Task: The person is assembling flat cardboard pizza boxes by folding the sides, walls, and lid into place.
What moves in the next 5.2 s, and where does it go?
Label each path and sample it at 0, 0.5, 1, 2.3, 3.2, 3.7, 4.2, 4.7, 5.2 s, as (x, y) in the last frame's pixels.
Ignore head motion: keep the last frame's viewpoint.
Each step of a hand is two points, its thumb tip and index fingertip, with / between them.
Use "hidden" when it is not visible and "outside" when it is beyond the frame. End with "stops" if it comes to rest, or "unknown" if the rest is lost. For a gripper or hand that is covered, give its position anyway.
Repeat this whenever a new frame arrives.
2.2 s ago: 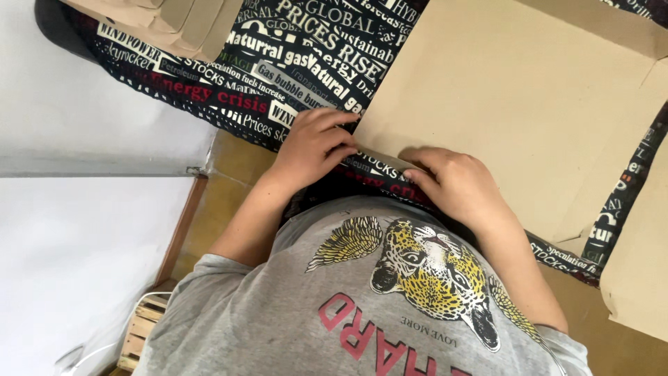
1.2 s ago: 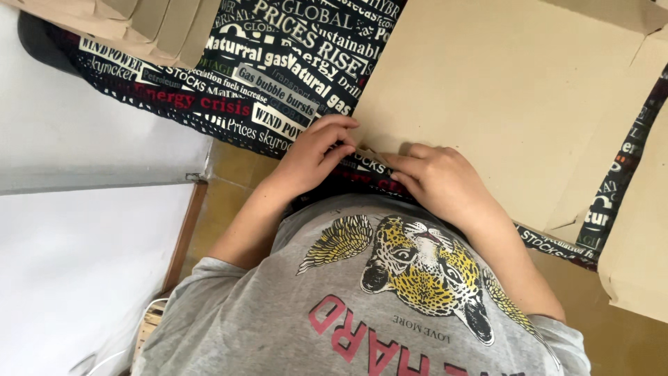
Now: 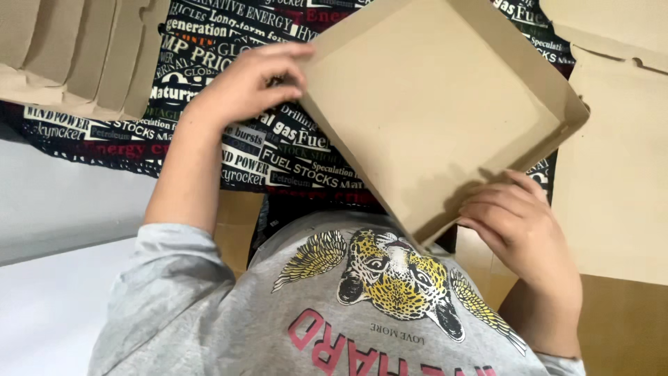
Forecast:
cardboard pizza box base: (438, 110) (427, 92) (436, 97) (426, 96) (424, 92) (396, 101) stops
left hand: (301, 93)/(302, 90) (313, 152)/(322, 142) (315, 167)/(314, 163) (309, 149)/(323, 133) (330, 172)/(328, 164) (308, 113)/(295, 71) outside outside outside
right hand: (459, 222)/(463, 215) (358, 172)/(364, 168) (351, 177)/(351, 174) (363, 190)/(369, 179) (383, 184)/(387, 148) (503, 115)/(535, 77) outside outside outside

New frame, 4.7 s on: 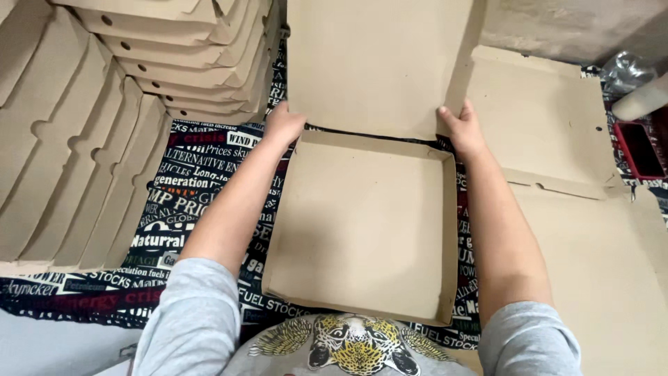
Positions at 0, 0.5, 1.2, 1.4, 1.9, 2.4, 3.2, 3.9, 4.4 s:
cardboard pizza box lid with holes: (381, 52) (423, 77) (368, 233) (350, 238) (354, 230) (342, 201) (342, 193) (345, 199) (352, 152)
left hand: (307, 115)/(297, 105) (303, 100)/(303, 110) (289, 183)/(297, 147) (252, 228)/(275, 168) (249, 327)/(255, 250) (270, 276)/(254, 236) (279, 289)/(260, 244) (259, 217)/(244, 189) (287, 310)/(279, 275)
right hand: (439, 106)/(447, 92) (452, 138)/(458, 129) (438, 217)/(451, 187) (442, 280)/(453, 235) (428, 327)/(471, 274) (410, 275)/(441, 243) (424, 284)/(433, 249) (416, 238)/(429, 217) (373, 319)/(409, 272)

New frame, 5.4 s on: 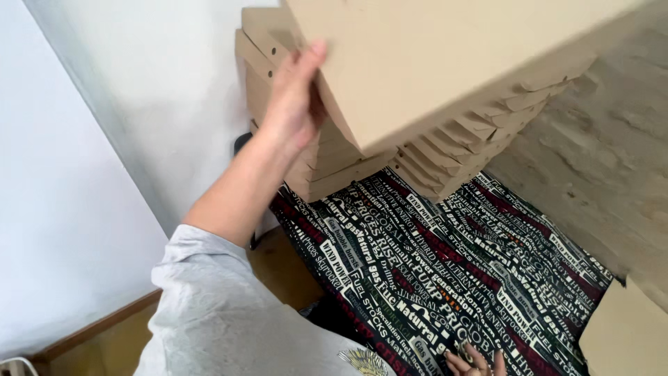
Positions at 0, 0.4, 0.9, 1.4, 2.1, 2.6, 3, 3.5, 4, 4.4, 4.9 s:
cardboard pizza box lid with holes: (449, 37) (324, 33) (345, 57) hidden hidden hidden hidden hidden hidden hidden hidden
cardboard pizza box lid with holes: (631, 334) (631, 334) (631, 334) (631, 334) (657, 323) (496, 268) (499, 272) (543, 305) (541, 308) (516, 302) (513, 297)
left hand: (324, 44)/(324, 37) (276, 24)/(264, 26) (270, 26)/(229, 17) (548, 341)/(565, 337) (489, 285)/(495, 288) (386, 308)/(389, 311) (404, 323)/(405, 323) (402, 296)/(408, 298) (436, 289)/(452, 266) (408, 361)/(400, 348) (409, 347)/(408, 340)
right hand: (498, 352)/(463, 345) (462, 365)/(486, 346) (471, 373)/(484, 352) outside outside (417, 337)/(419, 334) (415, 338)/(416, 337) (442, 368)/(451, 352) outside (421, 365)/(428, 364) (421, 360)/(427, 358)

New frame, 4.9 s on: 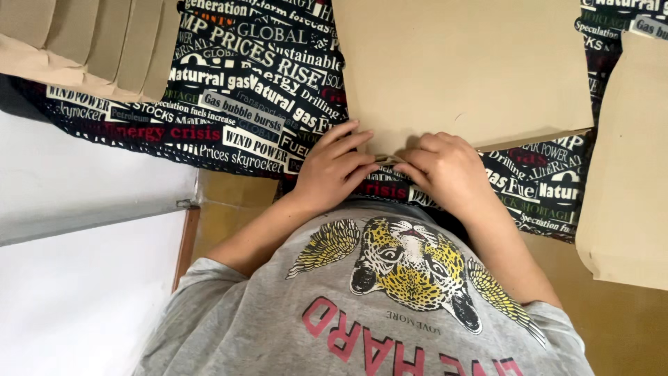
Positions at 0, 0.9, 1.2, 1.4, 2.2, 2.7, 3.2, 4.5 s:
cardboard pizza box lid with holes: (459, 63) (452, 51) (444, 46) (449, 50) (403, 35) (489, 73) (490, 71) (503, 66)
left hand: (377, 165)/(373, 159) (419, 180)/(436, 147) (407, 169)/(404, 163) (401, 164)/(402, 150) (379, 132)/(381, 104) (384, 126)/(389, 118) (374, 156)/(372, 148) (381, 145)/(385, 138)
right hand: (396, 166)/(401, 159) (452, 177)/(469, 134) (437, 155)/(436, 145) (414, 154)/(420, 145) (519, 118)/(519, 78) (435, 173)/(441, 170) (410, 165)/(411, 159) (404, 160)/(398, 156)

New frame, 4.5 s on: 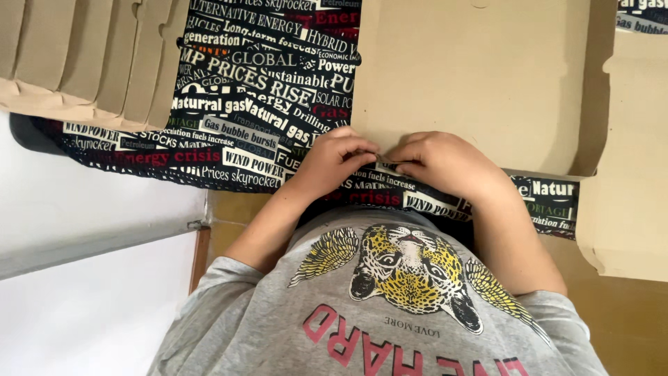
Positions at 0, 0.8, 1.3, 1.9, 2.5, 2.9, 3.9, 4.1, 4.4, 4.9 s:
cardboard pizza box lid with holes: (478, 73) (491, 68) outside outside hidden hidden hidden outside hidden hidden
cardboard pizza box base: (631, 167) (631, 167) (631, 167) (607, 156) (515, 119) (525, 122) (542, 131) (582, 184) (606, 150) (551, 104)
left hand: (374, 155)/(378, 148) (385, 161)/(394, 117) (359, 6)/(355, 5) outside (377, 189)/(375, 186) (405, 179)/(407, 175) (423, 178)/(425, 178) (473, 181)/(474, 182) (484, 87)/(507, 69) (406, 189)/(419, 145)
right hand: (397, 168)/(391, 164) (390, 168)/(395, 148) (532, 259)/(597, 218) (528, 223)/(517, 214) (409, 195)/(405, 174) (426, 195)/(419, 182) (641, 294)/outside (660, 303)/(664, 279) (598, 272)/(588, 250) (442, 175)/(446, 172)

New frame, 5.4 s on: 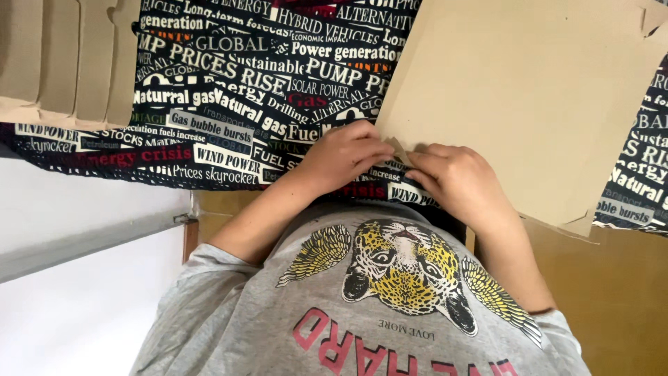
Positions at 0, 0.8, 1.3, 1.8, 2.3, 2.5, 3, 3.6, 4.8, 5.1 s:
cardboard pizza box base: (517, 99) (523, 107) (528, 111) (539, 117) (535, 121) (517, 111) (521, 102) (520, 108) (548, 124) (573, 116)
left hand: (386, 154)/(390, 153) (392, 157)/(394, 157) (405, 182)/(401, 117) (410, 166)/(431, 105) (425, 151)/(442, 144) (395, 196)/(400, 180) (390, 179)/(387, 178) (413, 175)/(410, 172) (405, 175)/(410, 169) (435, 112)/(445, 89)
right hand: (408, 174)/(406, 164) (404, 172)/(401, 164) (664, 221)/(667, 183) (601, 250)/(592, 224) (428, 199)/(435, 205) (409, 187)/(417, 184) (426, 184)/(425, 179) (415, 179)/(414, 173) (635, 249)/(605, 228) (510, 225)/(511, 220)

